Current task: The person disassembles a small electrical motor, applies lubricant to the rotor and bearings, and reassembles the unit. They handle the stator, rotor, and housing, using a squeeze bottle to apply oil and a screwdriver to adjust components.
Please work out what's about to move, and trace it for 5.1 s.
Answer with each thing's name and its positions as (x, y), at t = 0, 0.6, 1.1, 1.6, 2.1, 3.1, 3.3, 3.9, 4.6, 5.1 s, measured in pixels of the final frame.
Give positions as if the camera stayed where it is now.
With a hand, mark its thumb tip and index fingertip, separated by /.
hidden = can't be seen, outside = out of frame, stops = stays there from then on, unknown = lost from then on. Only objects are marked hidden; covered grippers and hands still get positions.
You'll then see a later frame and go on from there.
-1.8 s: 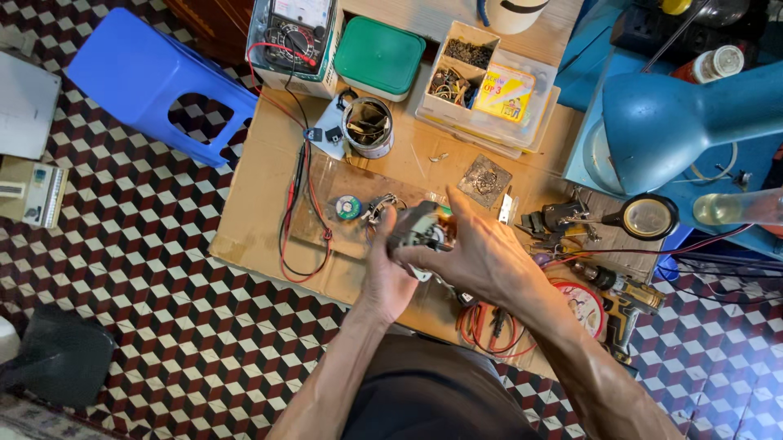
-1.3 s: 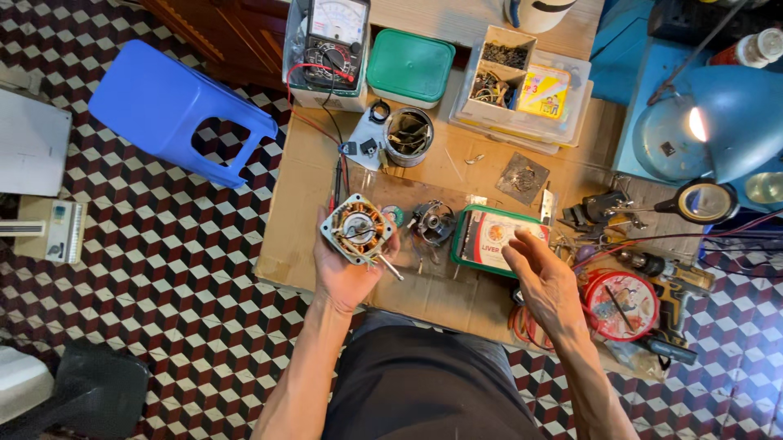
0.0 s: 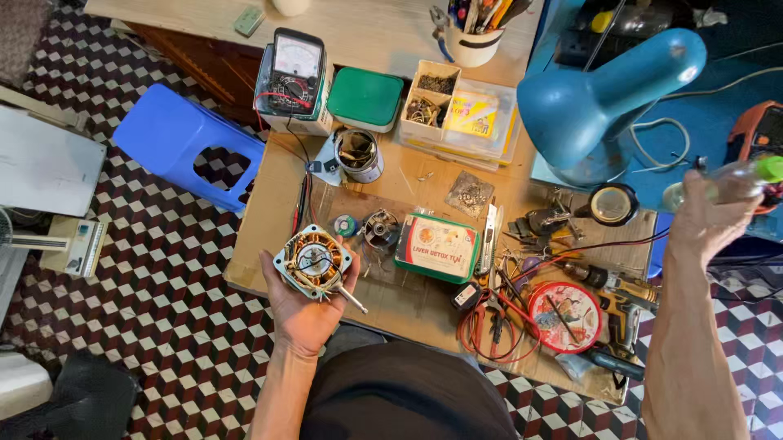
motor stator with copper windings and rotor shaft: (313, 262) (275, 233) (268, 233) (270, 231) stops
clear oil squeeze bottle with green cap: (719, 187) (383, 292) (376, 281) stops
left hand: (259, 252)/(316, 233) (235, 209)/(288, 215) (231, 205)/(287, 215) (234, 205)/(286, 214) (237, 205)/(288, 215) (241, 207)/(295, 220) stops
right hand: (690, 187)/(736, 174) (362, 304)/(377, 301) (363, 273)/(367, 289) (370, 274)/(370, 290) (372, 272)/(369, 282) (373, 269)/(369, 287) (373, 267)/(369, 285) (373, 265)/(370, 276) stops

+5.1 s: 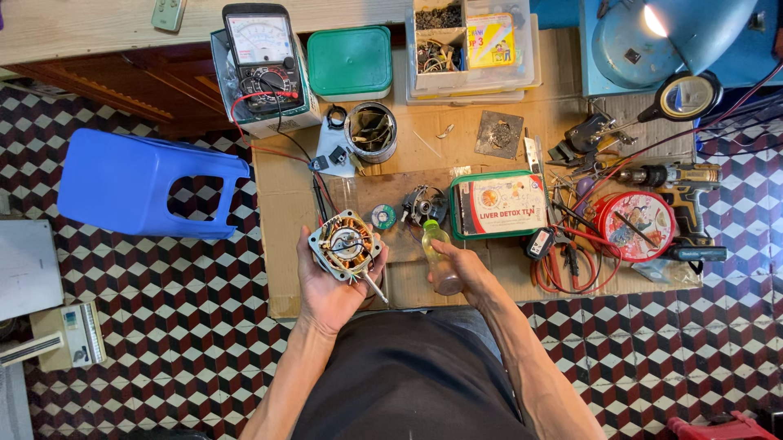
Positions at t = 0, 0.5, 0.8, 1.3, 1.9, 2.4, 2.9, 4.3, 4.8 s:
motor stator with copper windings and rotor shaft: (345, 244) (347, 244) (345, 246) (345, 246) (352, 241) (354, 243) (363, 237) (482, 226) (476, 251)
left hand: (301, 231)/(356, 224) (303, 230)/(355, 223) (301, 232)/(351, 224) (302, 232)/(352, 224) (309, 226)/(358, 217) (308, 220)/(365, 217) (317, 214)/(368, 209) (473, 242)/(474, 192) (475, 273)/(469, 216)
right hand: (436, 242)/(432, 254) (434, 241)/(430, 254) (435, 241)/(431, 254) (435, 241)/(435, 256) (442, 239)/(440, 254) (438, 241)/(438, 255) (443, 258)/(442, 260) (741, 153)/(777, 129) (595, 219)/(621, 197)

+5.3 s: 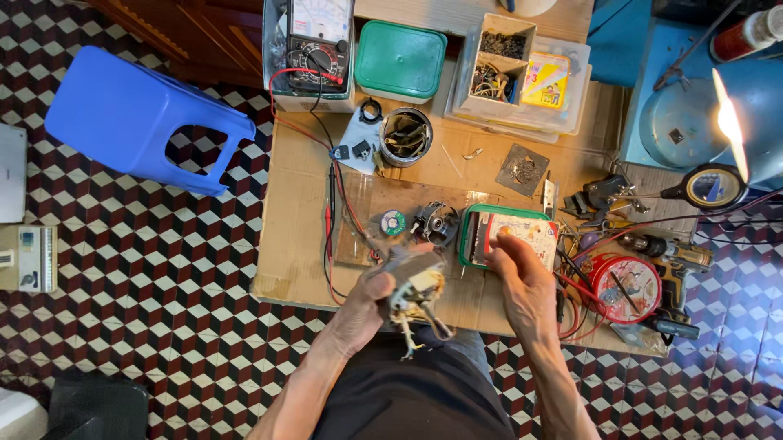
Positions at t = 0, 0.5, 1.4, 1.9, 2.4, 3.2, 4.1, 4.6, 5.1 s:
motor stator with copper windings and rotor shaft: (414, 284) (337, 291) (353, 272) (498, 257) (566, 253) (528, 247) (470, 264) (468, 263) (500, 275)
metal motor end housing with wires: (436, 225) (444, 228) (449, 202) (601, 238) (709, 263) (637, 248) (544, 235) stops
left hand: (385, 280)/(426, 249) (287, 271)/(349, 256) (302, 250)/(373, 240) (457, 222)/(509, 219) (540, 231)/(561, 223) (504, 241)/(511, 217) (440, 259)/(460, 239) (439, 255)/(458, 237) (470, 263)/(484, 239)
right hand: (499, 253)/(499, 236) (426, 211)/(442, 200) (451, 191)/(443, 184) (628, 241)/(597, 212) (699, 252)/(674, 230) (630, 233)/(595, 224) (542, 213)/(525, 226) (606, 226)/(579, 224) (538, 293)/(541, 256)

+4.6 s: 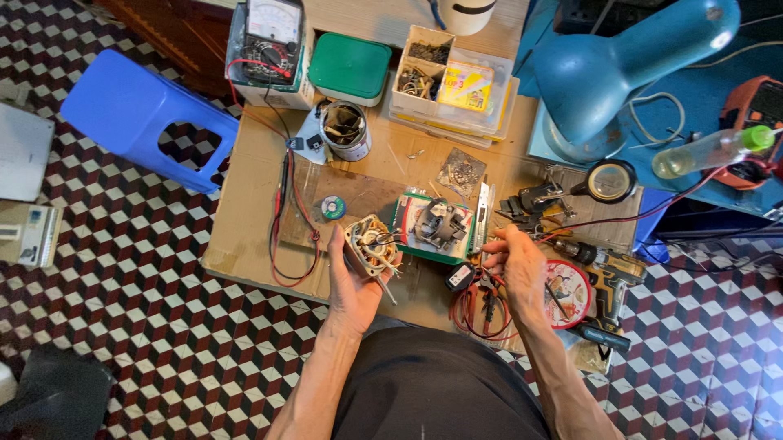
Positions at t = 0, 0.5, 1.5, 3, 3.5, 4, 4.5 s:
motor stator with copper windings and rotor shaft: (369, 247) (388, 253) (398, 269) (376, 237) (372, 234) (373, 241) (372, 245)
left hand: (334, 231)/(368, 226) (355, 236)/(387, 226) (384, 241)/(404, 243) (335, 222)/(381, 218) (332, 218)/(377, 215) (334, 225)/(375, 222) (335, 229)/(372, 223)
right hand: (513, 229)/(496, 231) (417, 269)/(424, 237) (369, 239)/(369, 235) (470, 247)/(480, 232) (444, 231)/(466, 216) (428, 238)/(457, 214) (452, 233)/(471, 204)

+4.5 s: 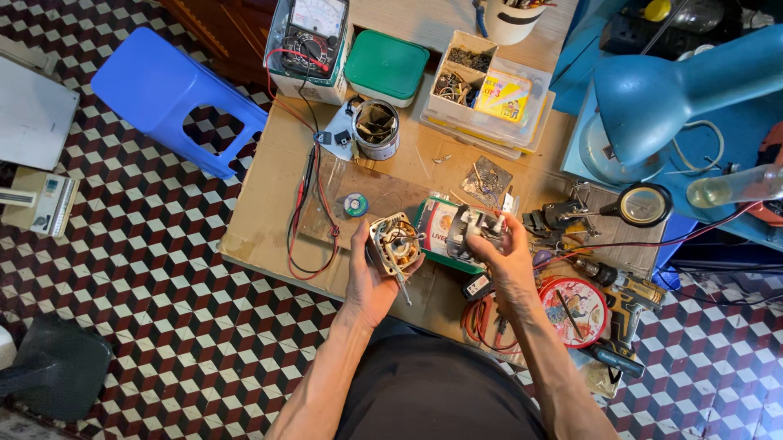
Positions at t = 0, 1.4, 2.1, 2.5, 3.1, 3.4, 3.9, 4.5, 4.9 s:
motor stator with copper windings and rotor shaft: (394, 243) (415, 243) (416, 239) (414, 245) (418, 250) (418, 248) (415, 246) (415, 241) (415, 239)
metal motor end housing with wires: (475, 233) (524, 230) (520, 228) (495, 235) (468, 231) (470, 234) (474, 241) (473, 252) (463, 261)
left hand: (359, 225)/(395, 222) (390, 220)/(418, 219) (391, 219)/(416, 215) (390, 218)/(417, 223) (401, 221)/(432, 231) (401, 222)/(432, 228) (402, 217)/(426, 223) (400, 218)/(419, 217) (396, 213)/(418, 216)
right hand: (474, 238)/(493, 212) (495, 250)/(556, 200) (490, 245)/(550, 196) (472, 259)/(537, 202) (464, 263)/(497, 191) (461, 262)/(496, 191) (466, 257)/(495, 211) (457, 273)/(504, 221) (446, 285)/(500, 237)

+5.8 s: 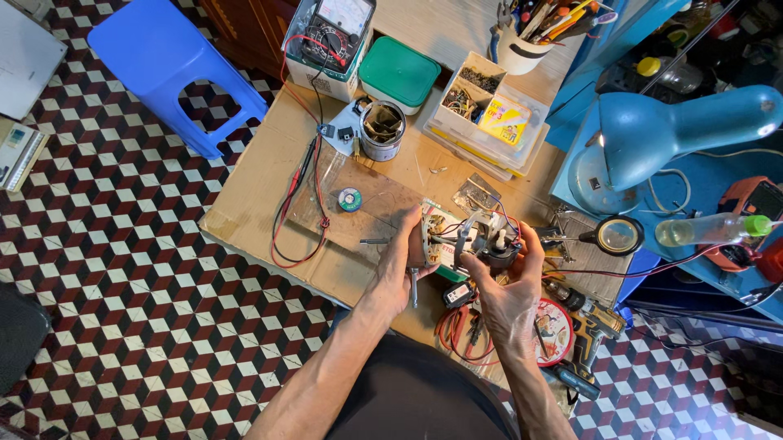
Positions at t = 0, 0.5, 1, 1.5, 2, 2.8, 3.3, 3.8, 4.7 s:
motor stator with copper windings and rotor shaft: (422, 241) (420, 234) (391, 232) (396, 231) (400, 231) (404, 229) (408, 227) (403, 230) (395, 221)
metal motor end housing with wires: (488, 243) (498, 253) (479, 246) hidden hidden (458, 247) (458, 247) (458, 247) (469, 239)
left hand: (413, 213)/(428, 220) (409, 208)/(424, 215) (370, 205)/(387, 205) (378, 209)/(403, 212) (381, 212)/(405, 208) (399, 210)/(408, 214) (404, 211)/(409, 208) (392, 209)/(402, 208) (378, 207)/(391, 199)
right hand: (465, 260)/(521, 224) (512, 255)/(519, 243) (469, 254)/(502, 233) (452, 239)/(462, 215) (437, 250)/(440, 237) (440, 239)/(439, 244) (450, 238)/(445, 234) (473, 223)/(469, 201) (507, 248)/(486, 237)

